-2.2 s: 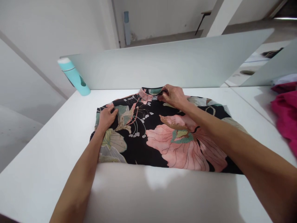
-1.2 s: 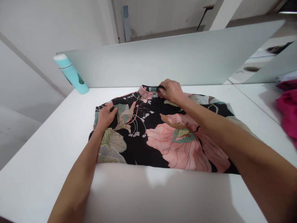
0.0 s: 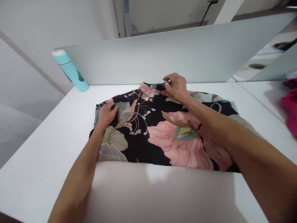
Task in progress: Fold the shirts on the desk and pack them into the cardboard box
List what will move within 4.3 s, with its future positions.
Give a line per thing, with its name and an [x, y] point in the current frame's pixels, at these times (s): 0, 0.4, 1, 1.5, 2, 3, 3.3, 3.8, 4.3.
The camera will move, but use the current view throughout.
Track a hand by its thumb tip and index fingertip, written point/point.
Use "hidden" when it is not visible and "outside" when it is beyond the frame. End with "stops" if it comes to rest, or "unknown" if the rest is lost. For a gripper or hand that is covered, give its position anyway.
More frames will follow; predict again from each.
left hand: [116, 106]/[117, 107] [116, 106]/[118, 108] [116, 106]/[118, 107] [116, 106]/[118, 107] [116, 106]/[118, 106] [115, 103]/[114, 100] [115, 103]/[115, 101] [112, 102]/[112, 106] [107, 95]/[107, 98]
right hand: [165, 84]/[161, 81] [163, 89]/[160, 84] [162, 94]/[158, 94] [162, 95]/[161, 95] [165, 95]/[164, 94] [218, 99]/[215, 100] [209, 103]/[206, 101] [222, 104]/[223, 104] unknown

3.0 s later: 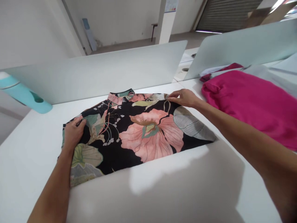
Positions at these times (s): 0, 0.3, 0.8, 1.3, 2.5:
black floral shirt: [137, 131] [138, 131] [139, 130] [135, 127] [135, 122]
left hand: [84, 120]/[83, 116] [85, 120]/[85, 117] [80, 120]/[81, 123] [72, 114]/[73, 117] [71, 119]/[75, 119]
right hand: [167, 99]/[167, 99] [162, 103]/[161, 102] [172, 101]/[172, 102] unknown

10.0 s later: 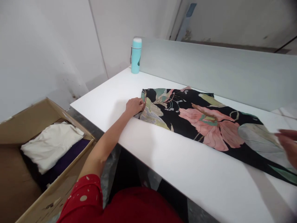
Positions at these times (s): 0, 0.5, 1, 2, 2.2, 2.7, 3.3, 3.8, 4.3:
black floral shirt: [200, 120] [194, 115] [195, 115] [194, 117] [194, 117] [194, 114] stops
left hand: [142, 105]/[143, 106] [143, 105]/[143, 107] [143, 104]/[143, 107] [142, 104]/[143, 106] [142, 104]/[143, 106] [144, 91]/[149, 89] [158, 93]/[162, 94] [153, 83]/[152, 84] [150, 79]/[152, 79]

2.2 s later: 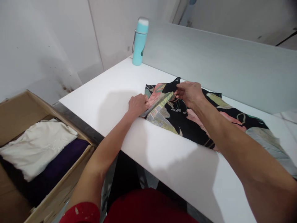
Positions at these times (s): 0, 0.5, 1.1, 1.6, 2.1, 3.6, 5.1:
black floral shirt: [205, 121] [206, 117] [206, 116] [206, 117] [208, 117] [206, 117] [209, 115]
left hand: [145, 103]/[146, 104] [149, 87]/[153, 85] [165, 90]/[168, 91] [160, 78]/[159, 79] [158, 73]/[159, 73] [164, 77]/[168, 76] [159, 88]/[151, 92]
right hand: [174, 86]/[179, 86] [171, 84]/[177, 84] [171, 84]/[177, 85] [170, 85]/[172, 86] [164, 96]/[165, 94] [167, 87]/[165, 76] [171, 75]/[171, 77]

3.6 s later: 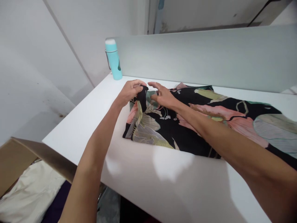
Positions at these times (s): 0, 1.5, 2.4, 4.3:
black floral shirt: [200, 121] [201, 121] [202, 121] [192, 118]
left hand: [142, 90]/[146, 87] [139, 104]/[132, 109] [132, 125]/[131, 127] [150, 105]/[147, 95]
right hand: [150, 98]/[145, 86] [148, 87]/[149, 88] [139, 89]/[138, 89] outside

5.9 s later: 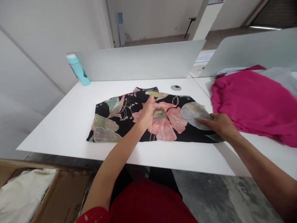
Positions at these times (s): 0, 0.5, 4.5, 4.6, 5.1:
black floral shirt: [151, 117] [151, 118] [122, 121] stops
left hand: [151, 96]/[154, 96] [149, 97]/[152, 96] [97, 117]/[92, 117] [102, 122]/[94, 116] [96, 131]/[97, 134]
right hand: [197, 119]/[205, 122] [196, 120]/[200, 119] [131, 112]/[131, 109] [129, 109]/[130, 106] [108, 104]/[106, 102]

